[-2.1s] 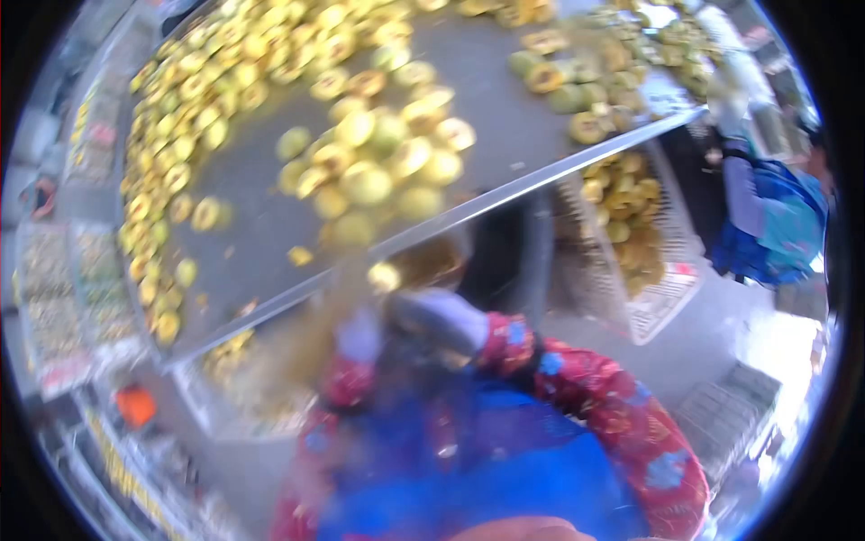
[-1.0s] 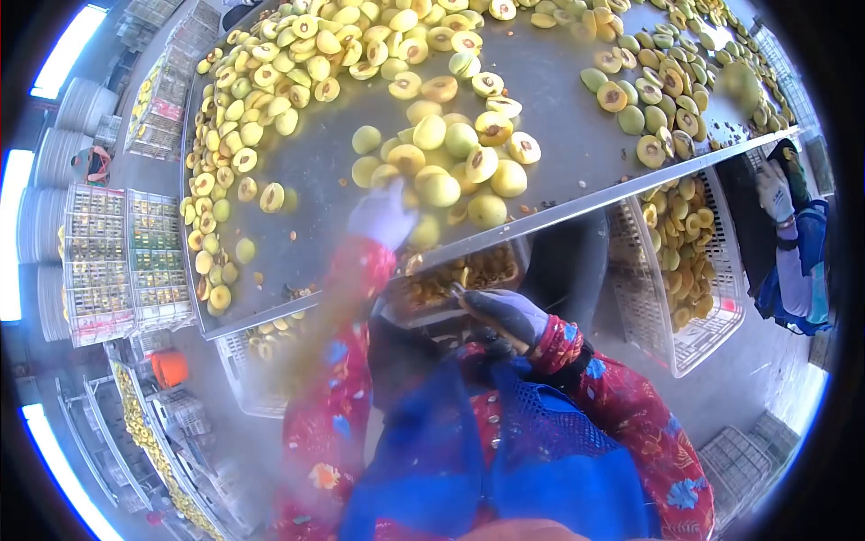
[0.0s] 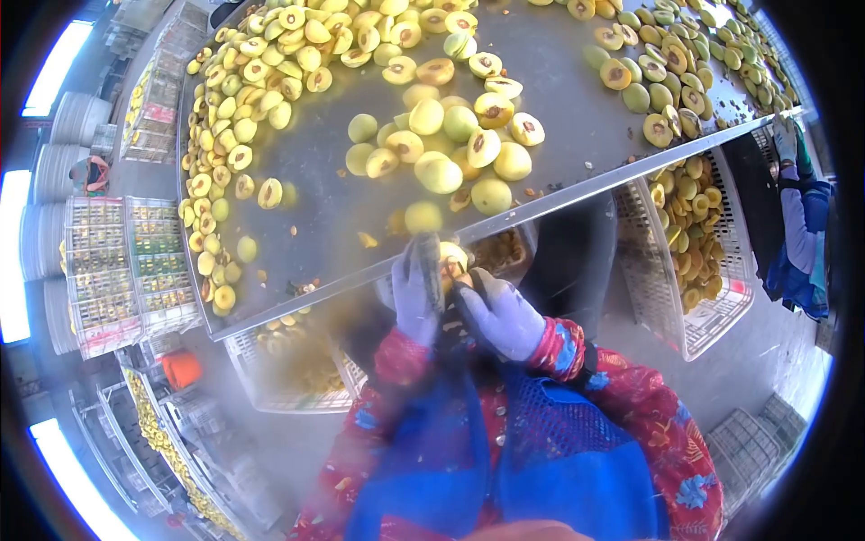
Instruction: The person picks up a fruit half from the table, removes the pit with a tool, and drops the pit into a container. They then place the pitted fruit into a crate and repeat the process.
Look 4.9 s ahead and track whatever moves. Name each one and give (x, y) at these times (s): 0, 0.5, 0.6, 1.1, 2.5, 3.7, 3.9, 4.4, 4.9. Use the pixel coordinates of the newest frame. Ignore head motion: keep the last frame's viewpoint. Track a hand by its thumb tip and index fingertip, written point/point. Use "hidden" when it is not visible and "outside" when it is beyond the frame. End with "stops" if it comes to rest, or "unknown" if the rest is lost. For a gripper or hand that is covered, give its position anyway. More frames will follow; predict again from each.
wooden-handled pitting tool: (464, 281) hidden hidden hidden (448, 287) (458, 290) (456, 290) (466, 309) (454, 301)
yellow peach half: (438, 172) (438, 172) (438, 172) (438, 172) (408, 256) (448, 271) (445, 273) (458, 277) (447, 283)
left hand: (431, 251)/(432, 236) (448, 268)/(436, 245) (446, 269)/(437, 249) (458, 277)/(464, 268) (405, 256)/(412, 231) (427, 274)/(423, 251) (427, 275)/(423, 253) (443, 269)/(459, 265) (429, 268)/(445, 266)
right hand: (459, 293)/(464, 288) (469, 293)/(463, 303) (477, 284)/(473, 312) (484, 300)/(474, 331) (452, 307)/(455, 293) (455, 301)/(461, 303) (453, 302)/(455, 308) (465, 289)/(462, 322) (450, 316)/(459, 304)

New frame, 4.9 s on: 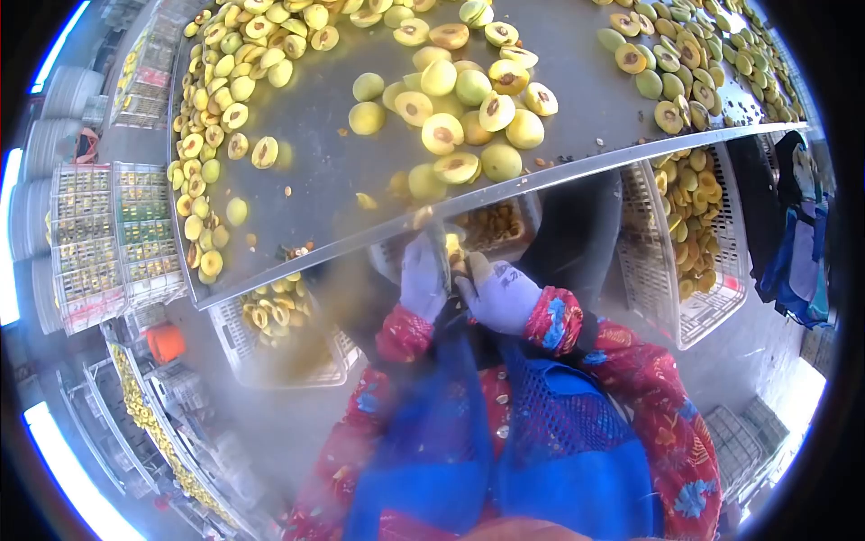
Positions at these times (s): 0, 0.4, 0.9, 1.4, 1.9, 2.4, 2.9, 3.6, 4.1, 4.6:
wooden-handled pitting tool: (461, 268) (448, 270) (482, 243) (501, 240) (511, 244) (507, 245) (470, 246) (484, 265) (510, 253) (497, 225)
yellow peach half: (427, 181) (427, 181) (427, 181) (427, 181) (427, 181) (410, 180) (447, 232) (458, 231) hidden hidden
yellow peach half: (457, 168) (457, 168) (457, 168) (457, 168) (457, 168) (457, 168) (457, 168) (457, 168) (457, 168) (444, 184)
left hand: (435, 231)/(451, 231) (425, 239)/(429, 230) (327, 267)/(306, 252) (465, 256)/(460, 221) (451, 230)/(436, 200) (397, 172)/(403, 162) (409, 202)/(451, 208) (439, 228)/(441, 210) (361, 207)/(334, 202) (441, 185)/(434, 166)
right hand: (457, 282)/(466, 271) (451, 288)/(466, 269) (474, 250)/(469, 252) (497, 253)/(486, 254) (507, 252)/(497, 262) (504, 263)/(496, 258) (468, 264)/(472, 235) (488, 240)/(479, 280) (508, 229)/(501, 263) (497, 239)/(495, 235)

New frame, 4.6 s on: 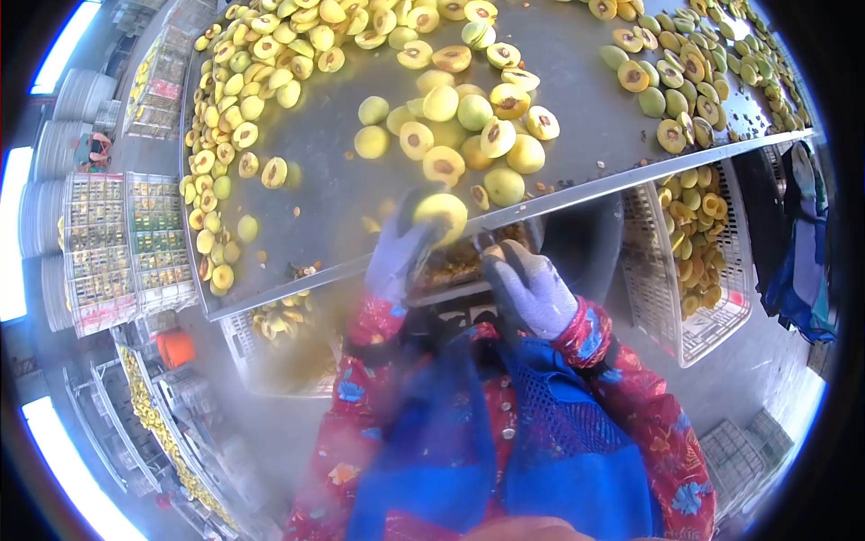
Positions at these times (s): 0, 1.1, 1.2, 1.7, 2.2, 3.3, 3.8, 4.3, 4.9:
wooden-handled pitting tool: (492, 254) (502, 276) (505, 273) hidden hidden (446, 259) (463, 289) (477, 275) (501, 261)
yellow peach half: (441, 216) (299, 291) (271, 313) hidden hidden hidden hidden hidden hidden
yellow peach half: (443, 165) (443, 165) (443, 165) (449, 156) (433, 182) (409, 249) (439, 248) (362, 271) hidden
left hand: (439, 216)/(434, 195) (291, 295)/(300, 275) (269, 316)/(262, 301) (468, 175)/(436, 142) (456, 185)/(435, 168) (401, 235)/(416, 224) (436, 237)/(434, 226) (337, 260)/(350, 249) (421, 153)/(401, 119)
right hand: (491, 269)/(491, 264) (511, 253)/(487, 283) (509, 249)/(486, 277) (626, 444)/(592, 431) (594, 447)/(567, 421) (443, 282)/(452, 269) (457, 272)/(451, 298) (488, 254)/(469, 287) (507, 255)/(495, 262)

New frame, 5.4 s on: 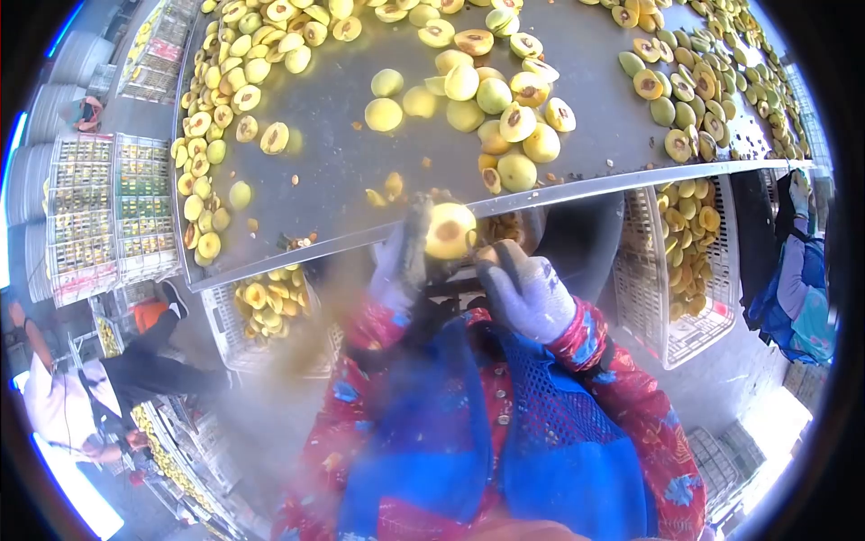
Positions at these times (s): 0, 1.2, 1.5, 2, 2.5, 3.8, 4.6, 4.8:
wooden-handled pitting tool: (487, 254) (503, 269) (491, 262) (493, 239) (463, 247) (474, 255) (494, 260) (516, 260)
yellow peach half: (450, 230) (427, 242) hidden hidden hidden hidden hidden hidden
yellow peach half: (383, 115) (383, 115) (383, 115) (410, 157) (449, 230) (467, 235) hidden hidden
left hand: (423, 213)/(439, 204) (404, 232)/(408, 229) (316, 211)/(284, 194) (387, 142)/(405, 141) (430, 208)/(441, 200) (445, 226)/(452, 210) (392, 131)/(372, 106) (440, 122)/(411, 84)
right hand: (486, 273)/(490, 259) (513, 246)/(490, 272) (499, 240)/(470, 259) (493, 248)/(486, 248) (460, 266)/(464, 258) (477, 263)/(471, 287) (497, 244)/(484, 263) (521, 246)/(505, 266)

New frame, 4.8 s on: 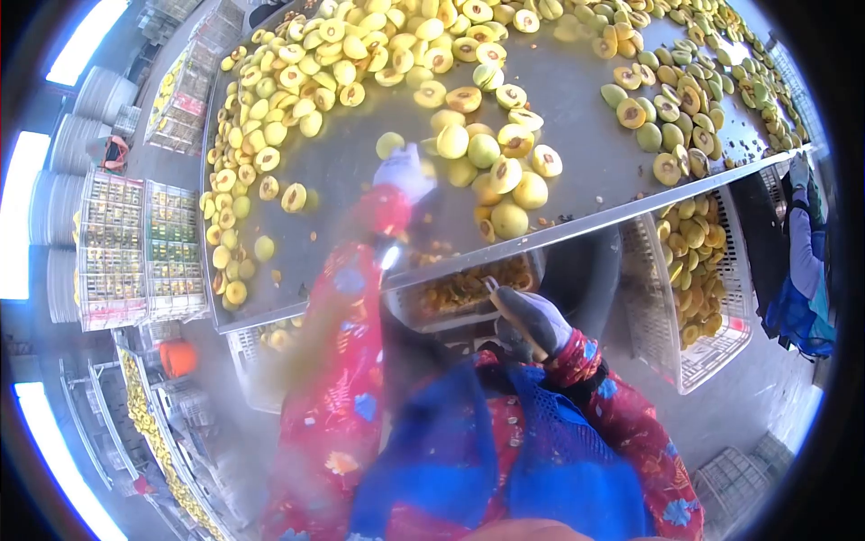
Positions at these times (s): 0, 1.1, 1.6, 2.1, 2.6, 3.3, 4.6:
wooden-handled pitting tool: (503, 302) (466, 306) (479, 315) (566, 173) (491, 127) (404, 31) hidden
yellow peach half: (426, 168) (456, 281) (440, 279) hidden hidden hidden hidden
yellow peach half: (293, 197) (293, 197) (293, 197) (293, 197) (358, 191) hidden hidden
left hand: (437, 180)/(410, 146) (436, 269)/(446, 258) (440, 281)/(426, 253) (255, 284)/(247, 280) (348, 176)/(354, 156) (381, 50)/(354, 31) unknown
right hand: (506, 289)/(494, 308) (461, 319)/(471, 320) (489, 295)/(484, 335) (554, 183)/(554, 184) (484, 134)/(490, 127) (396, 40)/(403, 31) unknown

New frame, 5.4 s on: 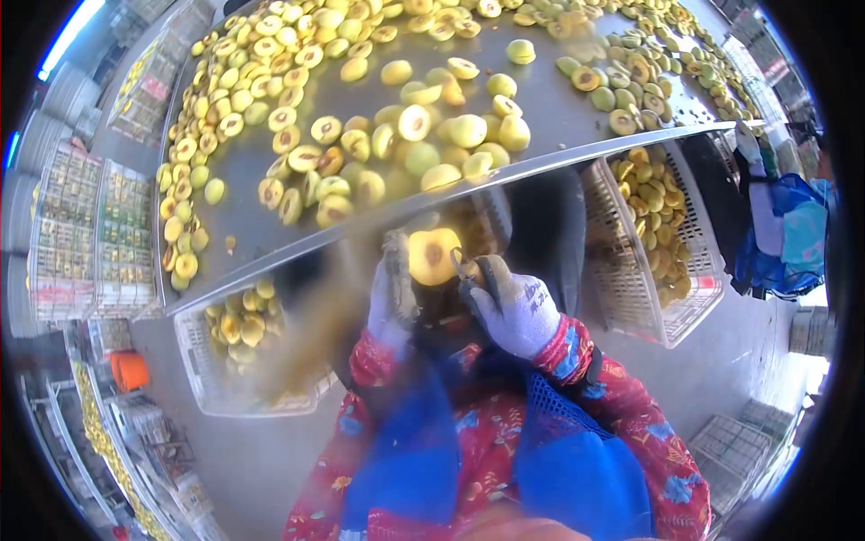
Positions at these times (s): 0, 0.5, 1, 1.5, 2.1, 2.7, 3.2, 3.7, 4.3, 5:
wooden-handled pitting tool: (468, 269) (458, 275) (450, 294) (446, 279) (470, 265) (467, 223) (439, 260) (435, 272) (433, 287) (414, 302)
yellow peach half: (434, 256) (438, 259) (430, 272) (432, 260) (426, 248) (402, 251) (406, 255) (417, 264) (422, 265) (404, 269)
left hand: (430, 258)/(425, 235) (411, 263)/(426, 238) (409, 268)/(416, 249) (409, 250)/(419, 245) (399, 233)/(422, 238) (396, 249)/(391, 231) (409, 255)/(404, 232) (404, 259)/(408, 239) (397, 249)/(425, 235) (416, 285)/(376, 253)
right hand: (472, 292)/(479, 272) (458, 297)/(470, 280) (452, 305)/(464, 291) (445, 294)/(455, 289) (475, 244)/(468, 273) (466, 233)/(468, 241) (444, 276)/(451, 259) (433, 287)/(441, 269) (434, 269)/(430, 298) (414, 324)/(417, 310)

